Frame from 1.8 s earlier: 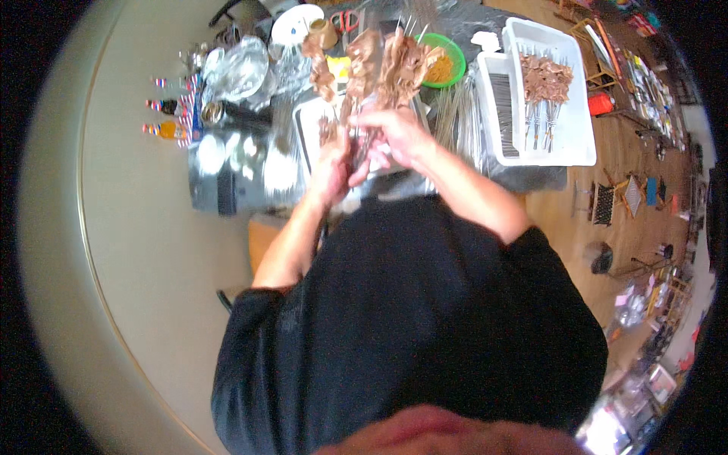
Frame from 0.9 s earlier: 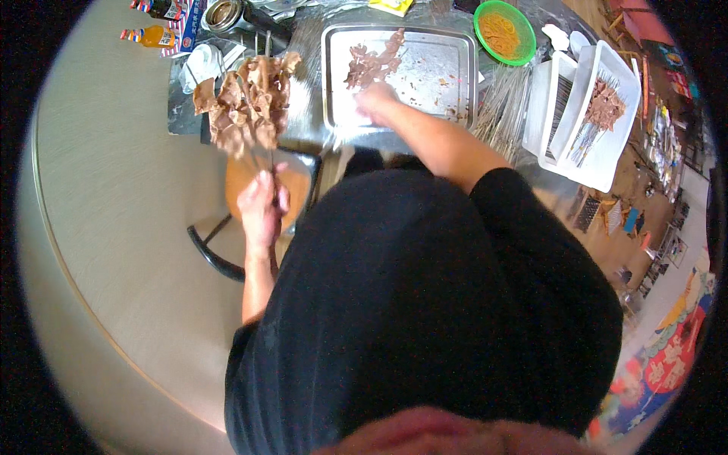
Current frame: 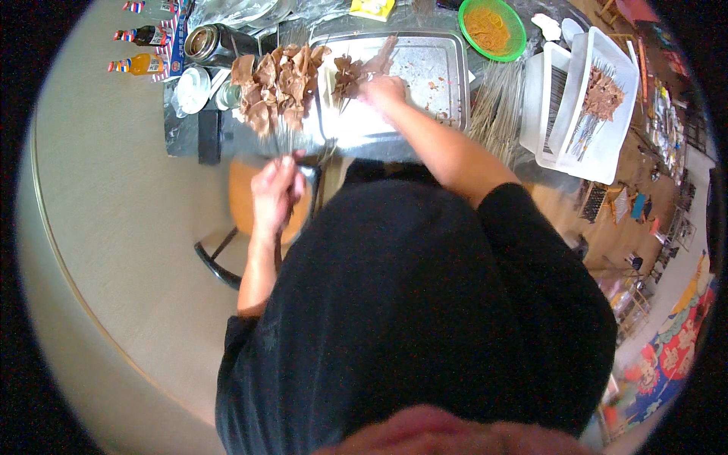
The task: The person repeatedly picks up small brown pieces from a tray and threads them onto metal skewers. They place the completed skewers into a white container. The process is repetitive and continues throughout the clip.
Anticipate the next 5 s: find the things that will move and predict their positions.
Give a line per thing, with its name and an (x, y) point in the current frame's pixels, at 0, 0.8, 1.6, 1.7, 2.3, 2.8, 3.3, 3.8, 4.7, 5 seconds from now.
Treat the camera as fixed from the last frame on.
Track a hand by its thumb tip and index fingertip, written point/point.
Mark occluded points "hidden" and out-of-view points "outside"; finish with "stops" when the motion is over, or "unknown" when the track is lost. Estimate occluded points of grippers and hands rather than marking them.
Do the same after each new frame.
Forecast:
bundle of meat skewers: (278, 97) (416, 17) (461, 20) (461, 20) (479, 39) (484, 44) (497, 58) (370, 16) (274, 179) (263, 186)
left hand: (290, 156)/(304, 155) (400, 93)/(405, 89) (440, 83)/(443, 88) (441, 84)/(444, 88) (435, 84)/(443, 100) (439, 84)/(447, 109) (443, 108)/(443, 109) (396, 77)/(403, 68) (345, 149)/(342, 148) (334, 148)/(332, 150)
right hand: (361, 92)/(363, 91) (427, 76)/(425, 74) (460, 68)/(458, 65) (458, 68)/(456, 65) (460, 74)/(448, 72) (460, 79)/(456, 86) (445, 89)/(419, 81) (406, 105)/(399, 116) (480, 33)/(481, 22) (482, 34)/(479, 30)

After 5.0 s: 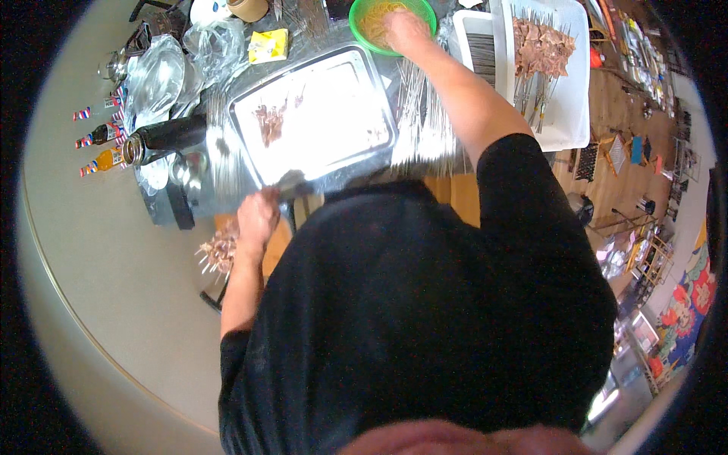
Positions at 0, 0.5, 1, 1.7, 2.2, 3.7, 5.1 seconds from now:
bundle of meat skewers: (223, 247) (216, 198) (230, 184) (278, 257) (277, 265) (258, 223) (652, 183)
yellow rubber band: hidden (389, 19) (405, 7) (355, 101) (351, 195) (346, 171) (539, 164)
left hand: (273, 197)/(274, 197) (279, 171)/(276, 176) (290, 177)/(286, 170) (330, 142)/(328, 164) (328, 109)/(335, 124) (333, 149)/(325, 151) (523, 205)/(556, 197)
right hand: (390, 30)/(388, 25) (391, 20)/(390, 17) outside (377, 111)/(349, 86) (373, 188)/(367, 182) (354, 165)/(362, 164) (561, 126)/(554, 117)

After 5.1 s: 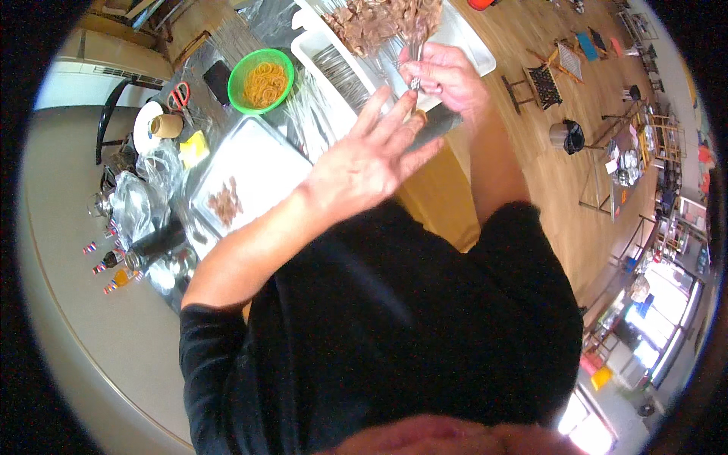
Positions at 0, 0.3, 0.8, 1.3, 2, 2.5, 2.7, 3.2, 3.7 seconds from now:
bundle of meat skewers: (412, 28) (388, 26) (391, 60) stops
bunch of meat skewers: (225, 204) (225, 204) (232, 199) (225, 200) (227, 202) (244, 159) (261, 141) (274, 128) (410, 108)
left hand: (397, 164)/(429, 135) (257, 207)/(244, 197) (252, 229)/(240, 232) (237, 225)/(241, 228) (237, 234)/(242, 238) (243, 198)/(247, 205) (252, 183)/(259, 183) (265, 170)/(267, 174) (385, 140)/(385, 143)
right hand: (410, 67)/(402, 66) (401, 53)/(410, 43) (428, 98)/(434, 85) (432, 220)/(438, 216) (422, 227)/(421, 230) (421, 317)/(418, 322) (408, 319)/(405, 323) (412, 288)/(409, 293) (426, 307)/(428, 305)

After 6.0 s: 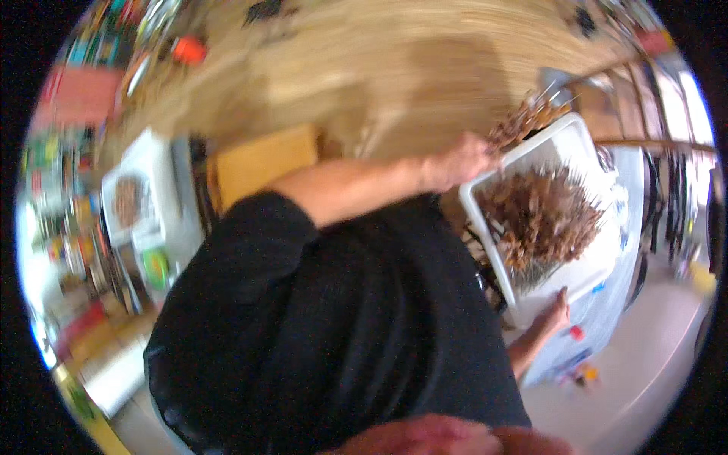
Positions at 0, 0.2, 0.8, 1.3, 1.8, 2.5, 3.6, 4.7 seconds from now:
bunch of meat skewers: (526, 121) (484, 54) (227, 283) (209, 383) (173, 363) (190, 406) (240, 378) (220, 362)
white plastic tub of loose meat skewers: (544, 218) (557, 180) (308, 213) (245, 334) (223, 324) (210, 342) (222, 316) (222, 316)
left hand: (493, 164)/(492, 169) (472, 130)/(473, 138) (272, 290)/(281, 279) (227, 374)/(235, 370) (196, 358)/(198, 356) (198, 399)/(204, 390) (253, 376)/(257, 368) (231, 357)/(229, 345)
right hand: (559, 282)/(554, 285) (598, 229)/(596, 236) (419, 84)/(416, 81) (276, 253)/(278, 245) (258, 304)/(262, 298) (240, 319)/(248, 319) (240, 308)/(244, 301) (184, 319)/(189, 315)

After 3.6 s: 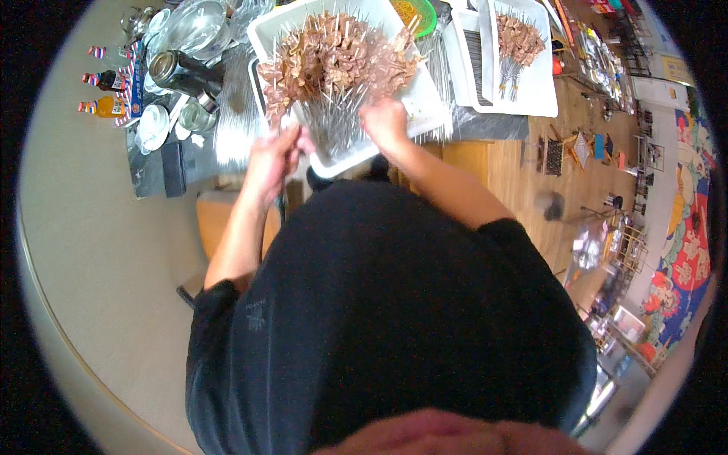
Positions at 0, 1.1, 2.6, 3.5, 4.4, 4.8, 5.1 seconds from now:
bunch of meat skewers: (276, 100) (315, 77) (333, 26) (293, 32) (293, 50) (332, 38) (278, 41)
left hand: (292, 127)/(306, 134) (334, 104)/(345, 100) (398, 57)/(404, 58) (313, 79)/(322, 71) (308, 108)/(316, 101) (338, 93)/(353, 103) (318, 101)/(325, 102)
right hand: (363, 108)/(370, 114) (408, 61)/(401, 63) (420, 90)/(391, 105) (401, 105)/(396, 107) (345, 82)/(341, 83) (381, 71)/(377, 80) (676, 286)/(641, 209)

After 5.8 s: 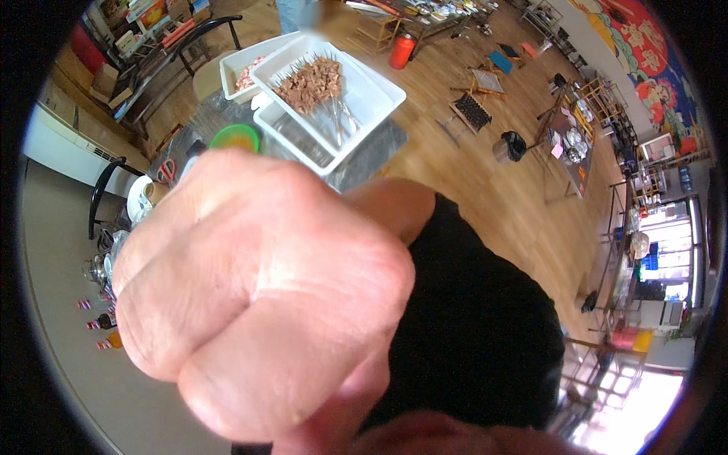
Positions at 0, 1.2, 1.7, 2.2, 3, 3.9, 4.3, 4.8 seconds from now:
bunch of meat skewers: hidden (198, 203) (199, 191) (204, 197) (217, 185) (199, 193) (228, 178) (212, 190)
left hand: (215, 271)/(220, 263) (218, 239)/(228, 236) (223, 237)/(242, 244) (214, 238)/(241, 249) (237, 233)/(250, 244) (237, 239)/(238, 244) (255, 228)/(259, 242) (240, 240)/(248, 251)
right hand: outside/(253, 345) (341, 177)/(334, 177) (249, 218)/(250, 209) (230, 233)/(229, 231) (235, 223)/(234, 224) (225, 233)/(224, 232) (248, 216)/(249, 219) (232, 232)/(232, 230)

